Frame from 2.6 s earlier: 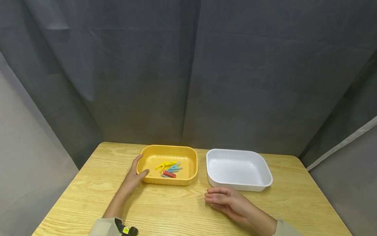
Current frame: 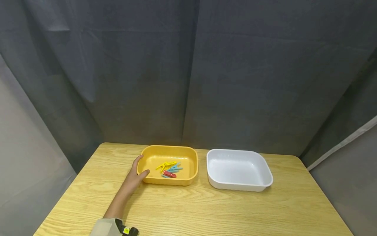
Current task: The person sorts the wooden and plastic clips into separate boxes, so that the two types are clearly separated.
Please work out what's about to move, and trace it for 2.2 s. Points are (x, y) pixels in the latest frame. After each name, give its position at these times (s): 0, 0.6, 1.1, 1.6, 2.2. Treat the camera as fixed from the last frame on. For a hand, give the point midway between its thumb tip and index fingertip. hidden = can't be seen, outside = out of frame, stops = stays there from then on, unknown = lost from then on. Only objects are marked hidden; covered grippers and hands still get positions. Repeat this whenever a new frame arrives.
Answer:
light blue plastic clothespin: hidden hidden (234, 232) (226, 226) (217, 208)

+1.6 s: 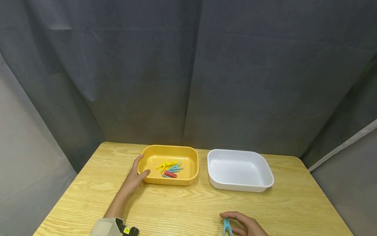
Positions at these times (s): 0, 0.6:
light blue plastic clothespin: (227, 227) (218, 208)
right hand: (228, 223) (219, 205)

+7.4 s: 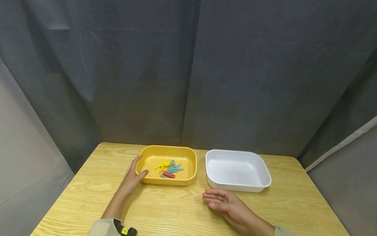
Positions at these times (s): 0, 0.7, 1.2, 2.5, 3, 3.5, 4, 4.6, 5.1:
light blue plastic clothespin: hidden hidden hidden hidden hidden hidden (212, 234) (207, 216) (199, 191)
right hand: (213, 195) (220, 213) (221, 228) outside (225, 234) (226, 232) (224, 222) (217, 205) (210, 184)

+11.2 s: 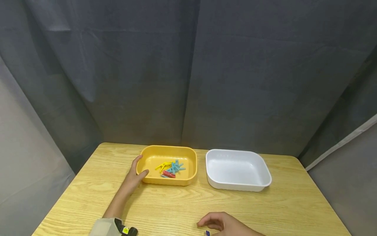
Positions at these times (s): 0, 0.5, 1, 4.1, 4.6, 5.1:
right hand: (208, 225) (205, 233) outside unknown

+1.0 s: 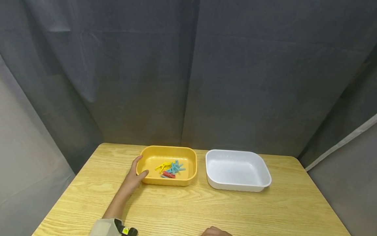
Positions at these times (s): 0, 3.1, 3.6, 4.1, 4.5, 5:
yellow plastic clothespin: hidden hidden hidden hidden (217, 229) (211, 216)

